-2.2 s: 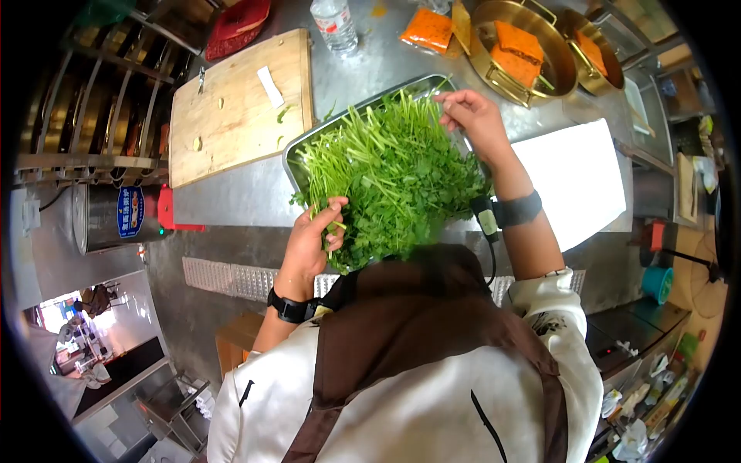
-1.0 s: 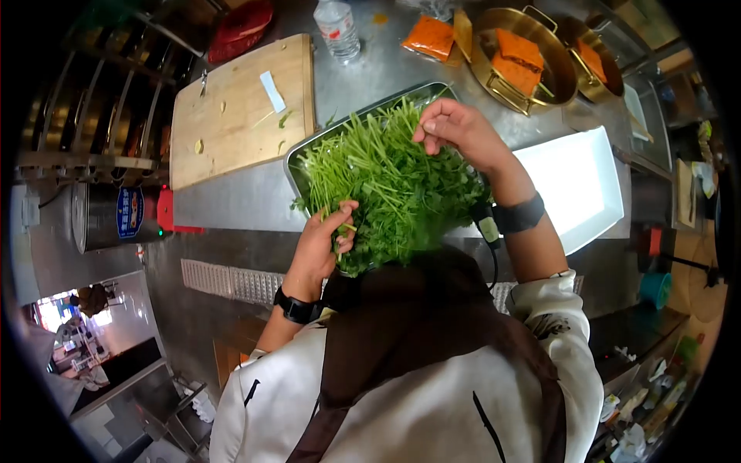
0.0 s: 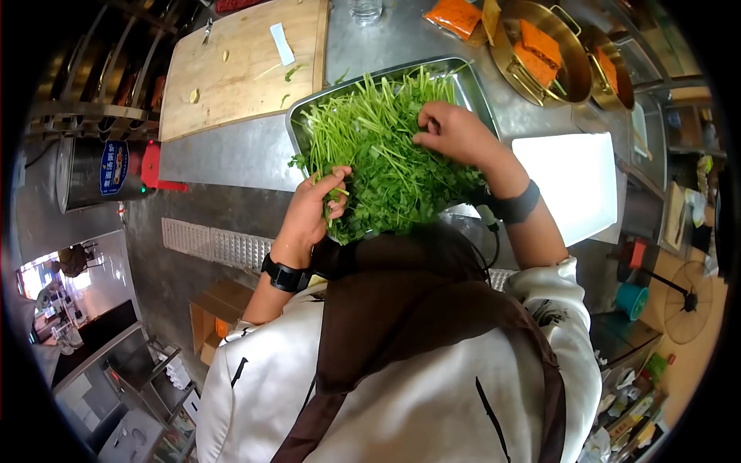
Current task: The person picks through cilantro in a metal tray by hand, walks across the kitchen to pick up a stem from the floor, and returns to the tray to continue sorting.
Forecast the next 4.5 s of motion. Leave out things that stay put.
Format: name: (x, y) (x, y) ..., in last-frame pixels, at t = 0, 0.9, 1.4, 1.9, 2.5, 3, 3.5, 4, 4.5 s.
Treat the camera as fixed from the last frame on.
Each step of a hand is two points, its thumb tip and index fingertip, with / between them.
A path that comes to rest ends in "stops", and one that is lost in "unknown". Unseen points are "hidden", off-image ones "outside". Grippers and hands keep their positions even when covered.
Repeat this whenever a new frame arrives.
small bunch of cilantro sprigs: (342, 193) (347, 192) (359, 206) (353, 211) (322, 203) (318, 201) (320, 193) (340, 194) (347, 210)
right hand: (422, 136)/(429, 122) (440, 129)/(442, 123) (386, 224)/(379, 203) (482, 147)/(480, 139) (459, 142)/(458, 132) (449, 135)/(448, 118) (459, 122)/(464, 122) (474, 124)/(469, 123) (401, 216)/(389, 188)

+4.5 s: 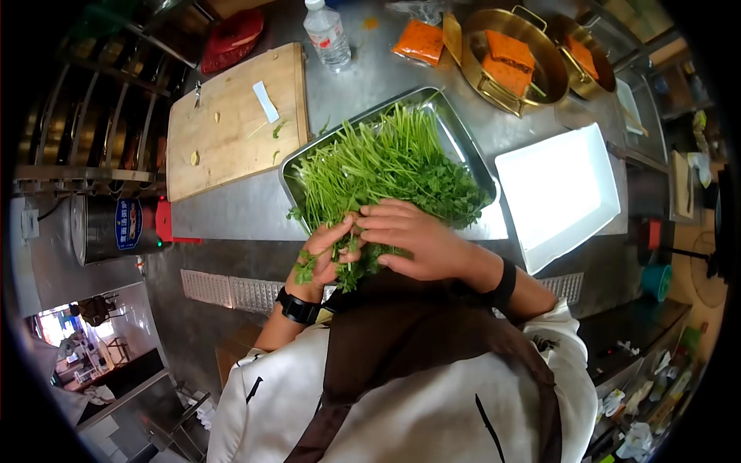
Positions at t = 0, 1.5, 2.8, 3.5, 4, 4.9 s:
small bunch of cilantro sprigs: (337, 256) (349, 238) (330, 241) (332, 241) (351, 240) (349, 252)
left hand: (346, 212)/(356, 215) (351, 203)/(359, 214) (335, 211)/(335, 224) (338, 206)/(346, 216) (370, 202)/(383, 206) (368, 216)/(378, 221)
right hand: (384, 256)/(367, 233) (415, 237)/(408, 224) (448, 217)/(445, 207) (453, 156)/(452, 158) (464, 161)/(464, 153) (456, 214)/(451, 213)

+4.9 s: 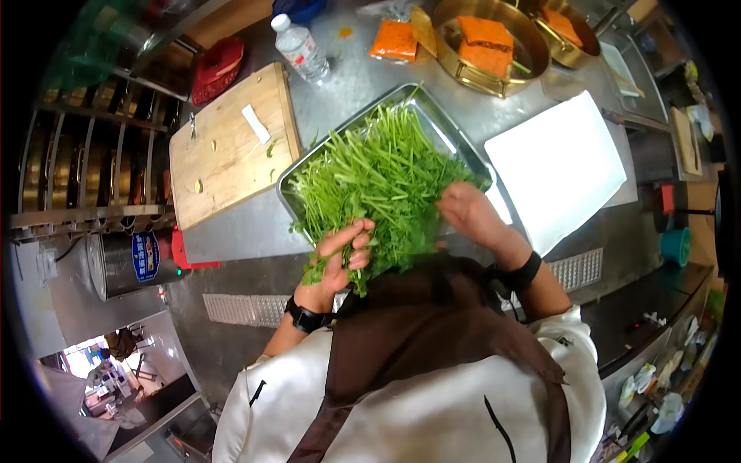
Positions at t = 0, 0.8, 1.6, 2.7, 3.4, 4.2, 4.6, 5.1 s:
small bunch of cilantro sprigs: (344, 257) (339, 257) (389, 229) (323, 232) (336, 245) (315, 242) (311, 248) (314, 249)
left hand: (358, 220)/(369, 224) (352, 220)/(363, 222) (414, 190)/(415, 195) (320, 191)/(325, 210) (346, 206)/(366, 204) (312, 207)/(322, 214) (307, 216)/(315, 222) (311, 215)/(319, 222)
right hand: (449, 206)/(443, 205) (441, 154)/(445, 155) (423, 206)/(421, 197) (420, 164)/(421, 159) (432, 117)/(430, 120) (408, 178)/(412, 163) (456, 138)/(458, 132) (417, 152)/(419, 142)

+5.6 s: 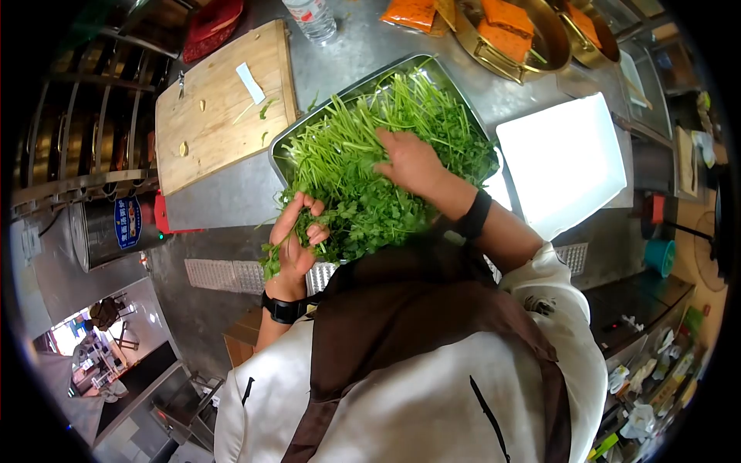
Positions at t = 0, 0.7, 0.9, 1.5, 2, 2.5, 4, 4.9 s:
small bunch of cilantro sprigs: (300, 228) (308, 228) (309, 229) (299, 237) (291, 244) (288, 241) (292, 242) (301, 239)
large pile of cilantro: (380, 171) (385, 169) (385, 167) (374, 170) (373, 167) (373, 167) (357, 173) (357, 173)
right hand: (379, 160)/(383, 130) (459, 117)/(462, 98) (425, 156)/(429, 138) (451, 126)/(454, 113) (385, 119)/(388, 118) (386, 121)/(392, 109) (388, 99)/(385, 95) (335, 237)/(316, 220)

